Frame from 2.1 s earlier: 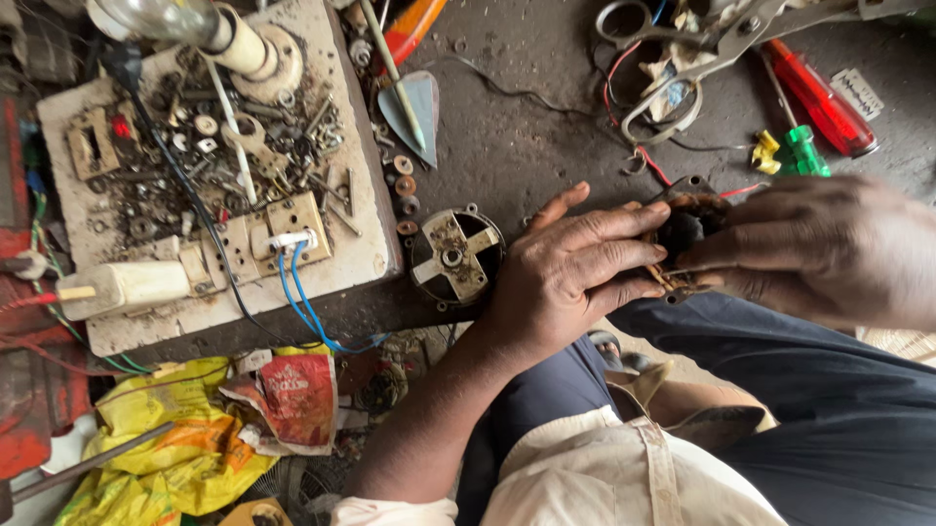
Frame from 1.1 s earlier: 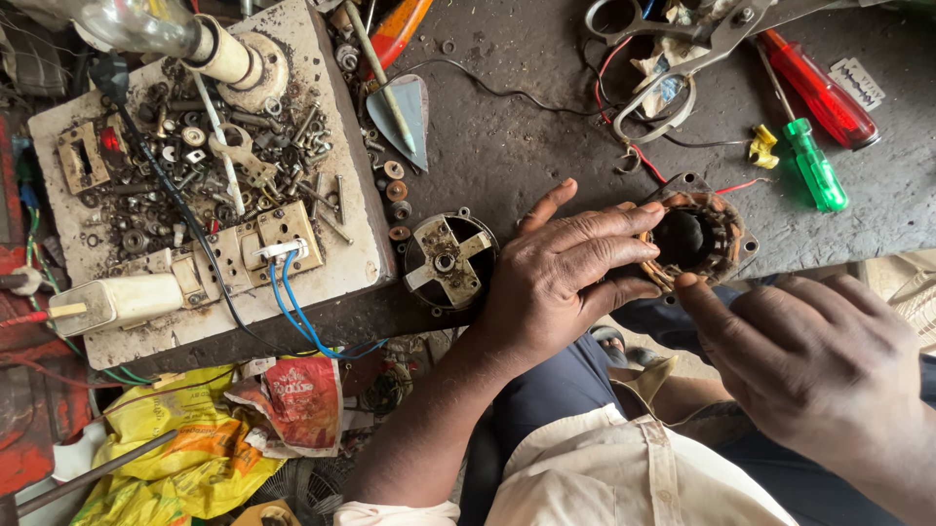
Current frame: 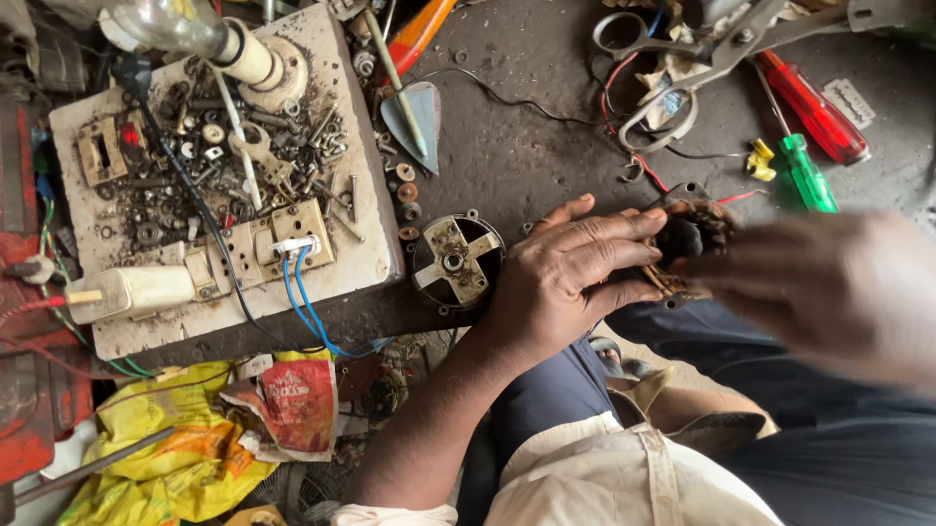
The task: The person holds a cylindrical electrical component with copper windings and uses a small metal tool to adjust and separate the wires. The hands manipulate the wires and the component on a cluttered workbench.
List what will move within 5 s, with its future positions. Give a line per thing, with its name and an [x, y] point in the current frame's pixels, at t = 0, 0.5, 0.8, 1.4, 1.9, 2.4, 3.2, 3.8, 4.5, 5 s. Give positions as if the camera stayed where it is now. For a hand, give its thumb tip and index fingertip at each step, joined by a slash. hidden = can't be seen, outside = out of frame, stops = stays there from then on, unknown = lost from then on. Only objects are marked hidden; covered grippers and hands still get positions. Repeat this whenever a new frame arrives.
right hand: [709, 299]/[681, 274] [702, 320]/[669, 270] [694, 314]/[671, 269] [692, 276]/[660, 264] [688, 322]/[664, 265] [684, 304]/[644, 261] [690, 312]/[671, 262] [680, 293]/[663, 276] [701, 322]/[670, 265] [725, 345]/[680, 276]

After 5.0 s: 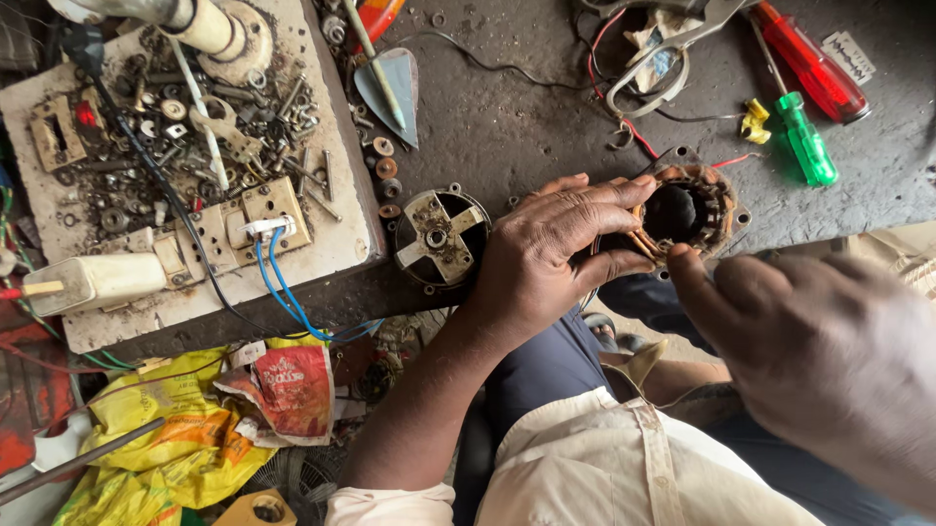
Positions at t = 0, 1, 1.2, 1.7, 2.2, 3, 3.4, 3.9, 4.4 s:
cylindrical motor stator with copper windings and lead wires: [682, 213] [673, 216] [679, 214] [716, 210] [743, 212] [719, 199] [724, 198] stops
thin metal needle tool: hidden hidden hidden [724, 327] [799, 279] [745, 275] [734, 267] [719, 246] [714, 246]
left hand: [646, 264]/[637, 220] [638, 266]/[641, 219] [639, 260]/[649, 218] [681, 256]/[687, 226] [730, 233]/[718, 205] [720, 240]/[727, 216] [689, 244]/[708, 219] [702, 246]/[717, 223] [700, 243]/[719, 224]
right hand: [719, 320]/[670, 251] [696, 276]/[663, 228] [735, 294]/[724, 262] [737, 358]/[728, 331] [805, 315]/[830, 295] [755, 304]/[773, 289] [731, 296]/[753, 281] [718, 278]/[740, 257] [721, 281]/[734, 256]

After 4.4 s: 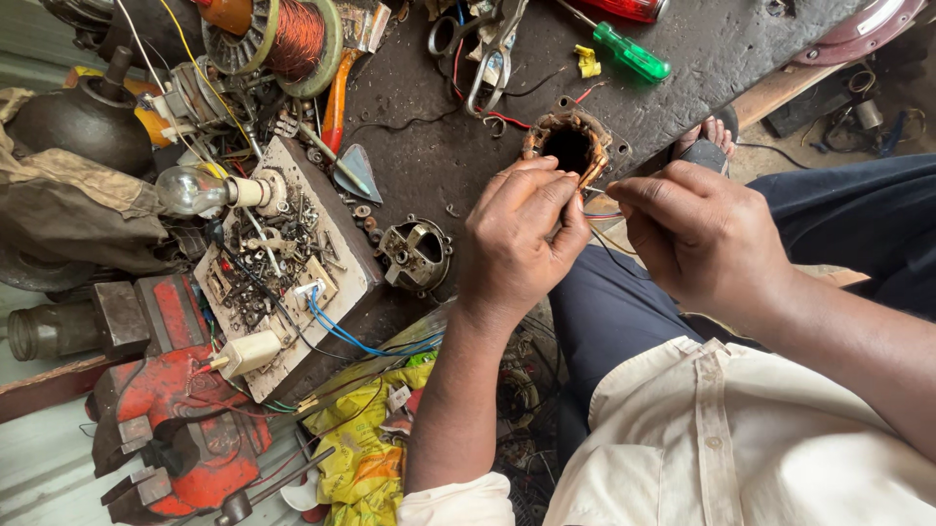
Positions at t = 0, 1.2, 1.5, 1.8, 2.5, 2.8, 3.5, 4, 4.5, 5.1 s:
cylindrical motor stator with copper windings and lead wires: [567, 150] [564, 152] [565, 153] [566, 153] [564, 167] [560, 168] [561, 171] [565, 175] [563, 171] [562, 179]
left hand: [573, 196]/[570, 174] [573, 192]/[568, 173] [573, 192]/[569, 174] [576, 194]/[572, 174] [584, 201]/[572, 189] [574, 198]/[566, 192] [578, 205]/[568, 191] [583, 207]/[570, 193] [584, 202]/[570, 188] [588, 215]/[570, 199]
right hand: [633, 216]/[615, 191] [628, 212]/[612, 188] [636, 210]/[615, 178] [634, 215]/[616, 182] [623, 206]/[616, 189] [625, 212]/[609, 188] [607, 205]/[601, 188] [623, 221]/[612, 202] [617, 216]/[601, 193] [608, 208]/[608, 196]

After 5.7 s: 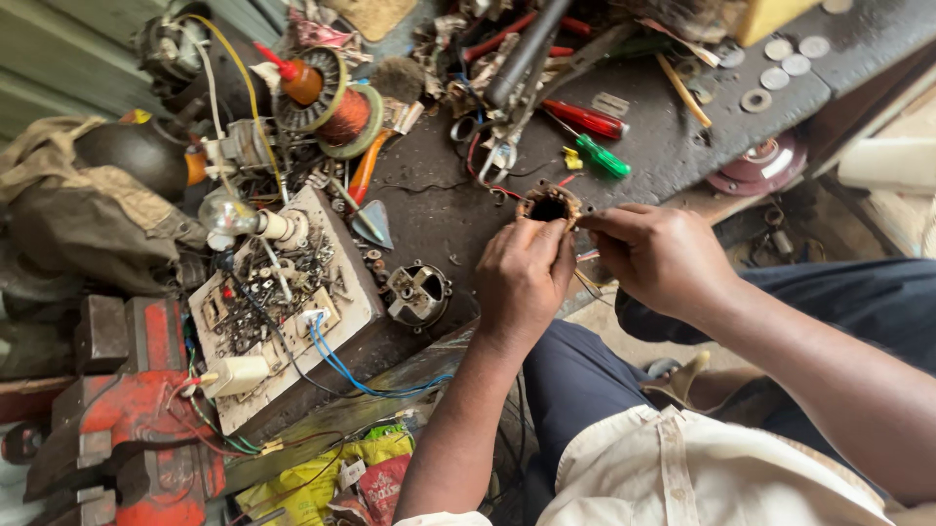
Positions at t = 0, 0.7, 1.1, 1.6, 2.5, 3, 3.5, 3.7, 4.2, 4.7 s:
left hand: [570, 234]/[561, 217] [561, 228]/[556, 218] [558, 232]/[553, 217] [555, 227]/[545, 227] [557, 229]/[549, 220] [561, 229]/[551, 222] [562, 228]/[550, 212] [565, 232]/[552, 213] [577, 245]/[562, 232] [587, 253]/[569, 251]
right hand: [598, 242]/[584, 222] [593, 236]/[585, 221] [584, 238]/[584, 228] [577, 241]/[580, 237] [577, 237]/[574, 238] [576, 240]/[584, 241] [616, 255]/[622, 242] [638, 249]/[644, 238] [629, 261]/[635, 253] [604, 250]/[608, 241]

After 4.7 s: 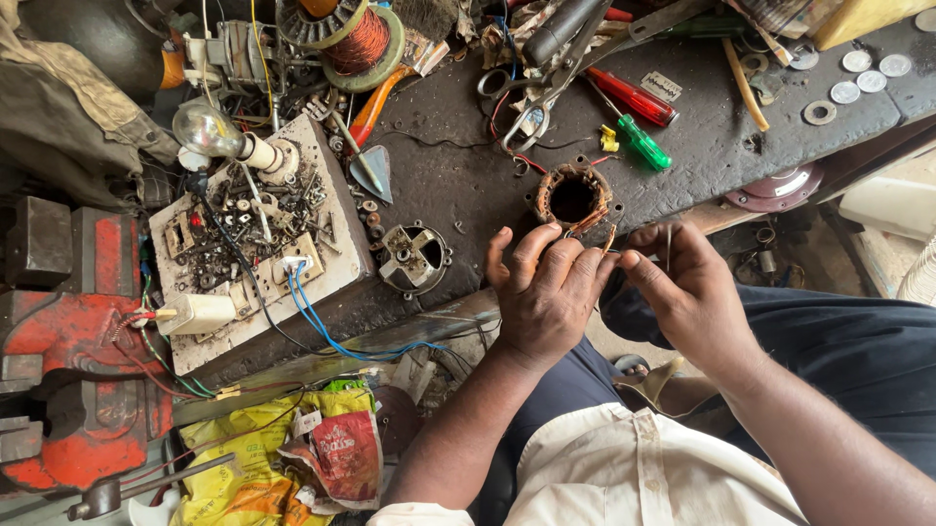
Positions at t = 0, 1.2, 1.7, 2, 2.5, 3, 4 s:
cylindrical motor stator with copper windings and lead wires: [573, 199] [572, 179] stops
thin metal needle tool: [668, 245] [642, 219] [646, 216] [645, 212] [645, 211] [646, 211] [660, 229]
left hand: [615, 260]/[596, 254] [575, 218]/[572, 186] [578, 211]/[571, 186] [578, 211]/[568, 199] stops
right hand: [631, 258]/[636, 248] [614, 232]/[610, 241] [604, 226]/[603, 220] [601, 216]/[603, 221] [600, 218]/[603, 224] [601, 216]/[604, 222] [615, 240]/[606, 233]

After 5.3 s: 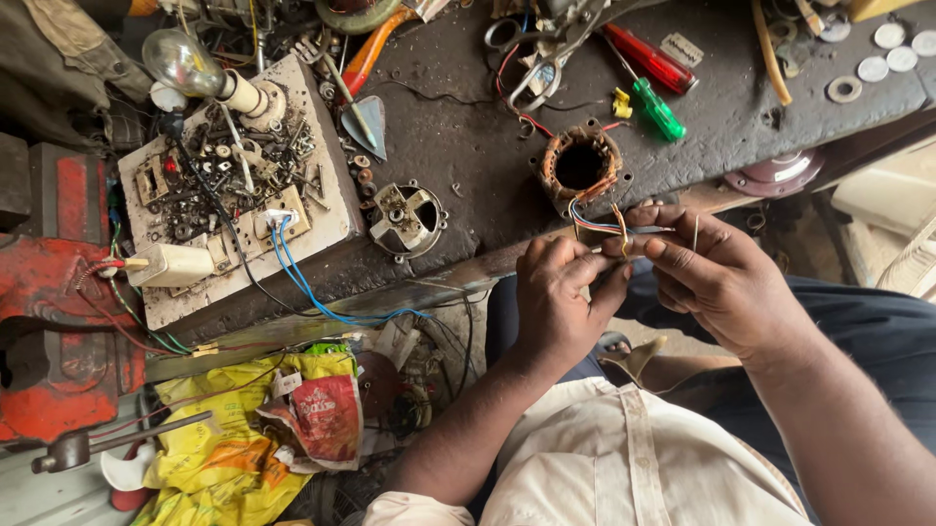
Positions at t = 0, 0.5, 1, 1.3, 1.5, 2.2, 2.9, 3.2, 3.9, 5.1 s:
thin metal needle tool: [696, 232] [690, 212] [685, 192] [670, 188] [682, 211] [693, 205] [684, 207] [686, 205] [686, 227] [614, 191]
left hand: [629, 273]/[617, 260] [642, 265]/[632, 261] [630, 273]/[614, 267] [629, 274]/[609, 273] [627, 271]/[603, 278] [617, 198]/[614, 192] [616, 206]/[625, 157] [596, 200]/[596, 158] [584, 188]/[589, 170] [586, 200]/[584, 175]
right hand: [651, 244]/[628, 226] [672, 285]/[666, 262] [636, 200]/[633, 208] [618, 202]/[618, 209] [626, 224]/[628, 231] [642, 219]/[641, 229] [638, 222]/[638, 230] [639, 220]/[636, 226] [698, 212]/[688, 196] [634, 204]/[630, 195]

